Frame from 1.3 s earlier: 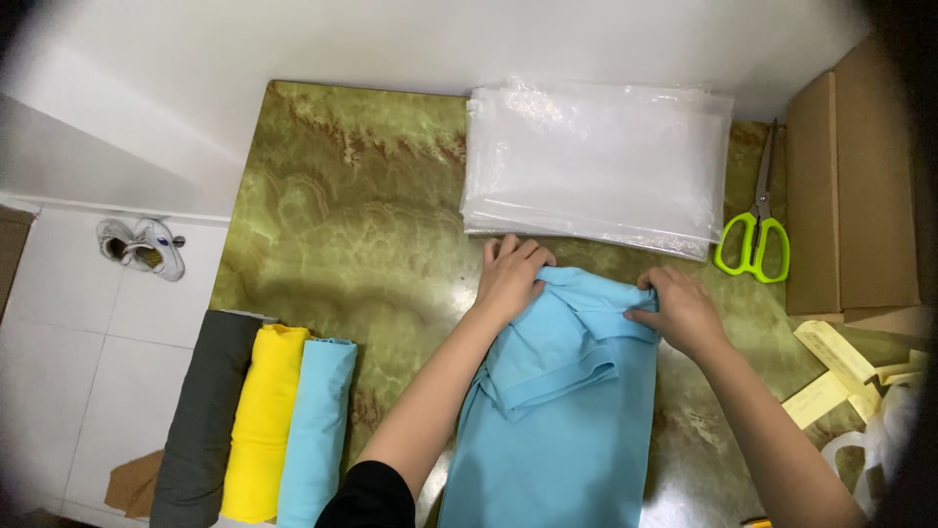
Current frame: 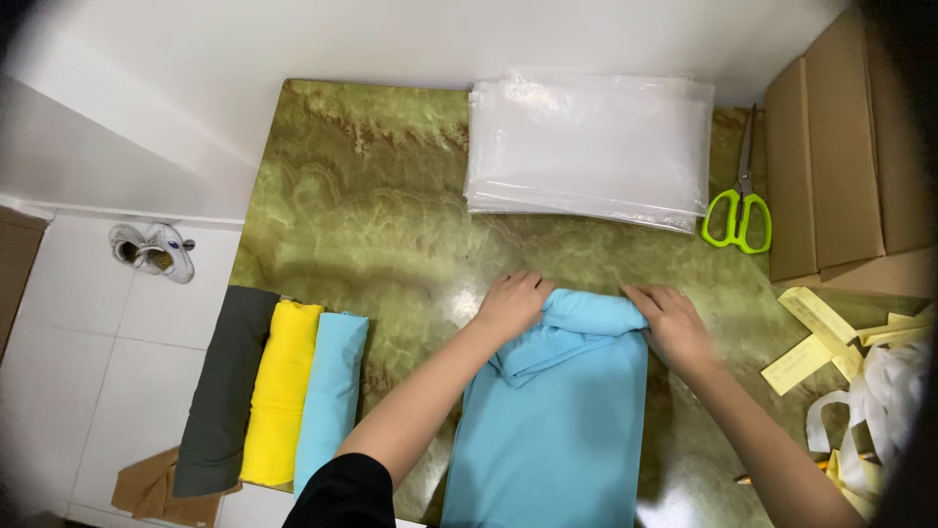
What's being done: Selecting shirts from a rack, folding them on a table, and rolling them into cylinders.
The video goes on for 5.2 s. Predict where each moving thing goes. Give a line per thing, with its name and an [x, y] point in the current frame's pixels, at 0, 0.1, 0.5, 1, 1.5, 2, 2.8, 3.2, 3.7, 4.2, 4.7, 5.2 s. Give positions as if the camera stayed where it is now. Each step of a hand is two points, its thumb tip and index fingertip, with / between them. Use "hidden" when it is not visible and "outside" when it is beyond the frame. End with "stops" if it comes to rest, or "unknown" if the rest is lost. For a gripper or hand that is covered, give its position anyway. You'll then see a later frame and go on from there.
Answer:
light blue shirt: [554, 403] [550, 405] [550, 421] [553, 431] [548, 430] [544, 439] [538, 454] [537, 454] [531, 415] [533, 433] [525, 402] [527, 419]
left hand: [537, 311]/[541, 292] [534, 315]/[542, 294] [542, 326]/[541, 326] [530, 358]/[521, 345] [514, 332]/[523, 307] [511, 382]/[518, 346] [501, 403]/[500, 360] [502, 397]/[497, 362] [501, 332]/[499, 314] [492, 385]/[492, 356] [501, 376]/[490, 321] [502, 406]/[489, 361]
right hand: [640, 327]/[625, 288] [616, 350]/[626, 290] [618, 347]/[620, 324] [616, 376]/[620, 367] [605, 355]/[602, 316] [601, 385]/[603, 342] [597, 412]/[583, 374] [575, 407]/[571, 351] [577, 356]/[573, 317] [551, 373]/[557, 334] [553, 368]/[548, 328] [536, 400]/[546, 358]

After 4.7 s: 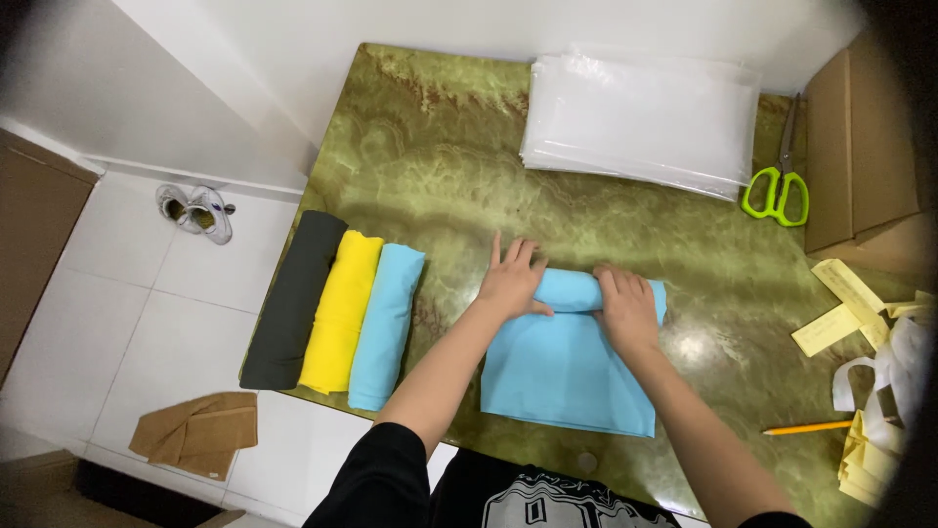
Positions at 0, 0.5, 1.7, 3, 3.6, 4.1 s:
light blue shirt: [569, 340] [571, 353] [557, 329] [544, 337] [431, 312] [355, 296]
left hand: [549, 312]/[542, 263] [547, 341]/[541, 294] [545, 335]/[534, 305] [509, 377]/[492, 326] [414, 382]/[381, 358] [350, 356]/[317, 331]
right hand: [596, 315]/[595, 274] [582, 336]/[592, 302] [569, 338]/[574, 299] [575, 355]/[587, 297] [452, 283]/[474, 240] [375, 258]/[395, 218]

